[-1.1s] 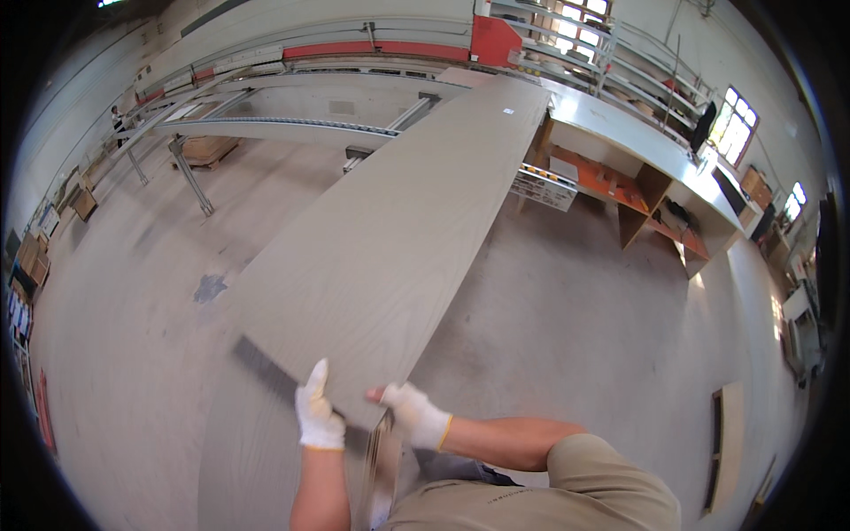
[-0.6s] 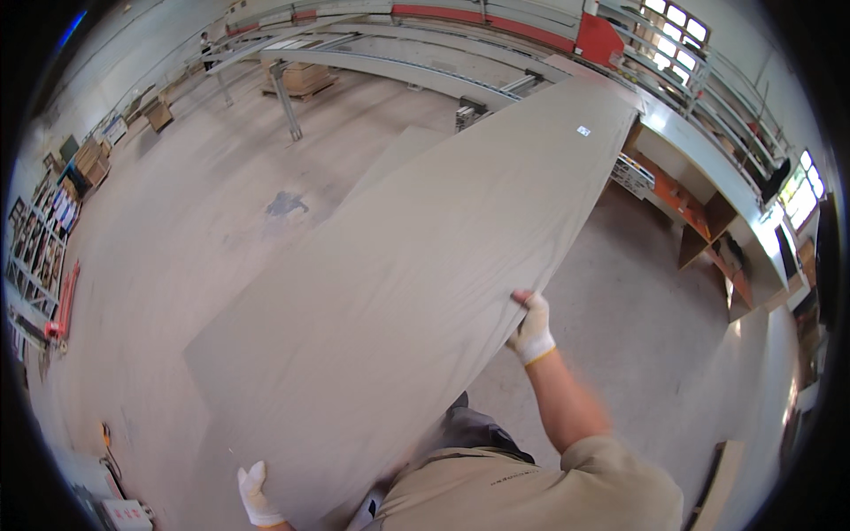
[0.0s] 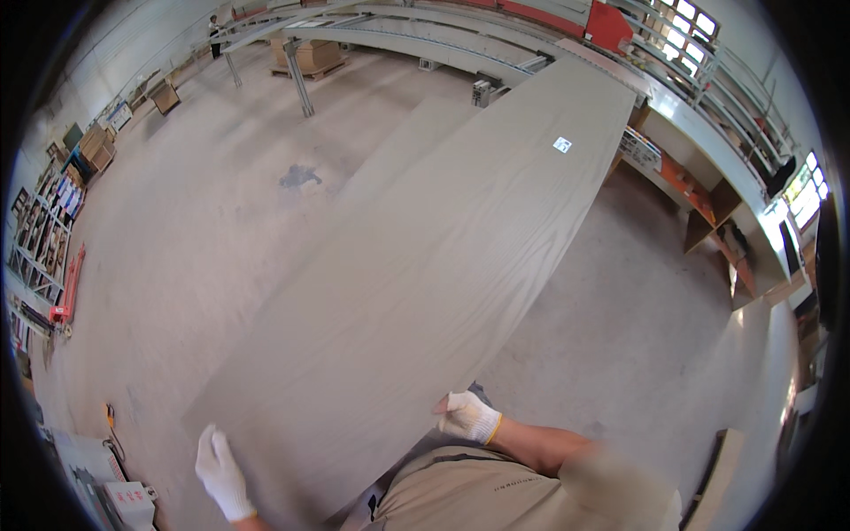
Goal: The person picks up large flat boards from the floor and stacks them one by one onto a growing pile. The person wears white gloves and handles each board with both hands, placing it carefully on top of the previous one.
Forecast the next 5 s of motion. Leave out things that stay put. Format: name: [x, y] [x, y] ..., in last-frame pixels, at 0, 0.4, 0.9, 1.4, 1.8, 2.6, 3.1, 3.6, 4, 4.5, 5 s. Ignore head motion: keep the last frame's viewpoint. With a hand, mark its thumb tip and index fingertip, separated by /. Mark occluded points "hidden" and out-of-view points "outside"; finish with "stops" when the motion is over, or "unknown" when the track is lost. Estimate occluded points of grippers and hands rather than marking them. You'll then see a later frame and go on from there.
long grey wood-grain board with white label: [432, 272] [461, 246] [475, 223] [429, 263] [358, 314] [342, 331] [342, 336] [342, 339] [337, 349] [336, 345] hidden
left hand: [219, 438]/[210, 429] [310, 274]/[296, 276] [337, 236]/[329, 265] [247, 319]/[246, 346] [185, 398]/[196, 421] [181, 405]/[190, 424] [205, 397]/[214, 414] stops
right hand: [432, 405]/[432, 403] [480, 359]/[464, 359] [586, 195]/[578, 197] [533, 255]/[522, 253] [467, 301]/[458, 297] [446, 341]/[448, 337] [409, 290]/[411, 269] stops

